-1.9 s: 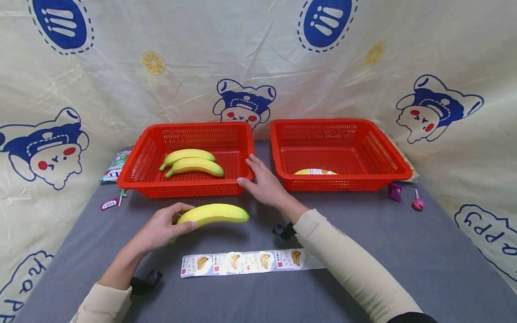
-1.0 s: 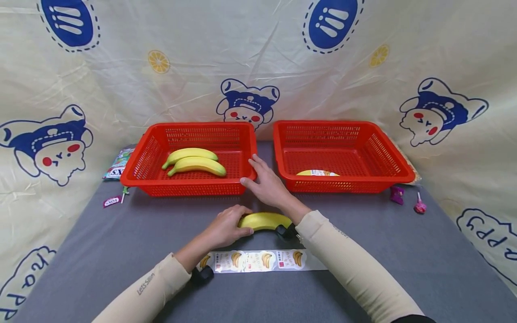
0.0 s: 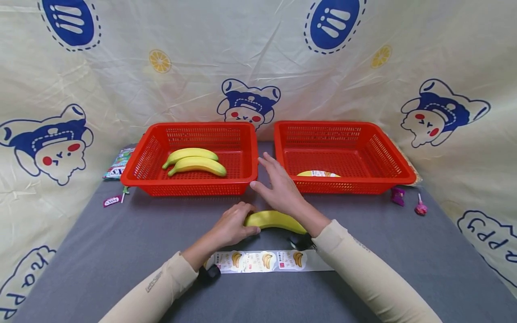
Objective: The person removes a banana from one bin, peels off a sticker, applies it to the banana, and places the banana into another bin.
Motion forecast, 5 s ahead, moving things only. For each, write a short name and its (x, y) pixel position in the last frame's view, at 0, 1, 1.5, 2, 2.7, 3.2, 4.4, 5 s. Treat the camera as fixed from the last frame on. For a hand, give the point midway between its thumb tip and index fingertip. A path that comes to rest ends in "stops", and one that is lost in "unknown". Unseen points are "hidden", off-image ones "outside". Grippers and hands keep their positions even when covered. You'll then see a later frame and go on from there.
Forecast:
white banana-print sticker: (292, 260) (292, 260) (292, 260) (292, 260) (293, 259) (293, 259) (298, 255) (300, 249)
left hand: (268, 219) (278, 257) (278, 259) (278, 259) (277, 260) (277, 259) (277, 259) (281, 246)
right hand: (265, 172) (290, 252) (289, 256) (288, 257) (293, 256) (290, 255) (299, 248) (303, 238)

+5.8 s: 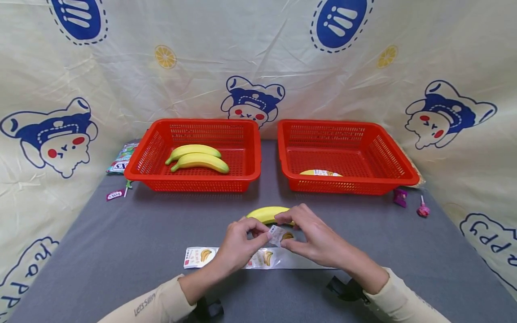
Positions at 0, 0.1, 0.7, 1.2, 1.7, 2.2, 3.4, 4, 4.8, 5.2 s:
white banana-print sticker: (280, 236) (278, 233) (274, 216) (277, 205) (277, 210) (277, 212) (277, 210) (276, 212) stops
left hand: (279, 234) (276, 230) (272, 216) (275, 205) (276, 212) (275, 213) (276, 210) (280, 209) (280, 212) (279, 214)
right hand: (288, 231) (289, 229) (296, 218) (295, 206) (293, 209) (293, 211) (293, 212) (290, 211) (289, 214) (287, 216)

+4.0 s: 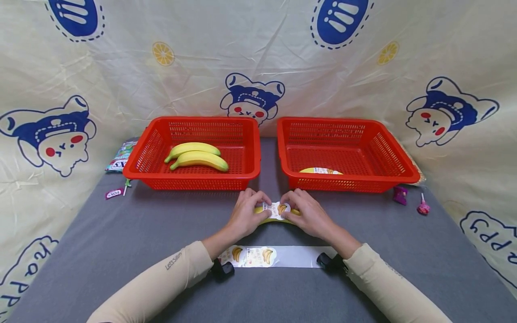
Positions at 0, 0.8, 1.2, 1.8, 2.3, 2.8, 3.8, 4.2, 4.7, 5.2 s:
left hand: (279, 208) (280, 210) (279, 212) (277, 213) (279, 213) (280, 212) (276, 211) (275, 210) (273, 213) (267, 216)
right hand: (290, 209) (288, 212) (287, 214) (286, 215) (287, 216) (287, 214) (288, 214) (290, 211) (287, 215) (316, 197)

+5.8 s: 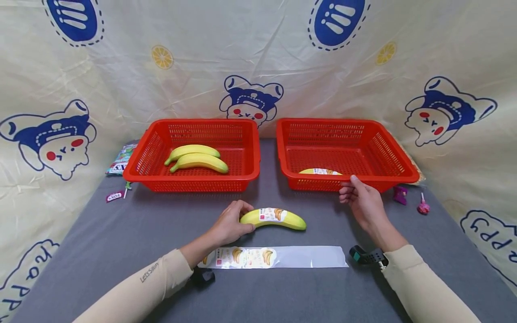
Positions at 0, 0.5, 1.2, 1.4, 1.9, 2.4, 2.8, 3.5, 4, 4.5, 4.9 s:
yellow banana: (271, 216) (274, 213) (321, 153) (327, 146) (323, 153) (319, 162) stops
white banana-print sticker: (272, 214) (277, 212) (321, 150) (328, 144) (325, 150) (320, 160) stops
left hand: (263, 217) (266, 212) (305, 153) (313, 148) (317, 155) (317, 161) (317, 163) (314, 151) (270, 142) (216, 138) (203, 138)
right hand: (352, 179) (354, 179) (354, 179) (354, 179) (354, 179) (354, 179) (354, 179) (354, 179) (353, 179) (310, 188) (269, 176)

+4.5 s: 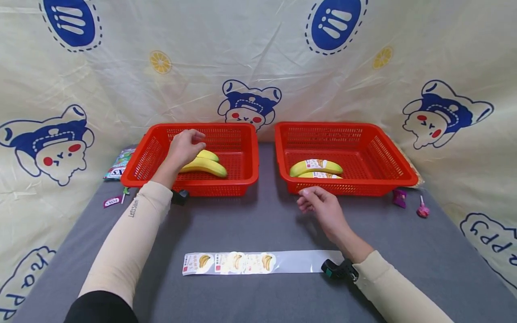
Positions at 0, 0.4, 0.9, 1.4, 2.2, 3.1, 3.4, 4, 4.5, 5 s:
yellow banana: (200, 165) (200, 165) (200, 165) (200, 165) (204, 168) (203, 139) (206, 129) (217, 168) (228, 211) (253, 219)
left hand: (215, 142) (201, 142) (196, 151) (200, 160) (203, 169) (199, 142) (200, 133) (210, 172) (220, 214) (250, 221)
right hand: (309, 191) (268, 179) (253, 167) stops

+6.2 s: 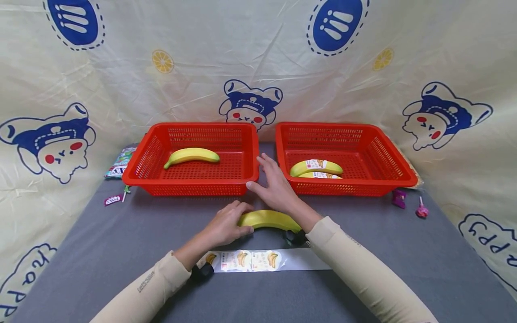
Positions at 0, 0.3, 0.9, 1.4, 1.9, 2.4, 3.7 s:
white banana-print sticker: (266, 260) (266, 260) (266, 260) (266, 260) (266, 260) (265, 260) (277, 253)
left hand: (263, 218) (257, 219) (249, 255) (254, 257) stops
right hand: (262, 171) (269, 191) (267, 245) (269, 254) (264, 256) (266, 257) (281, 244)

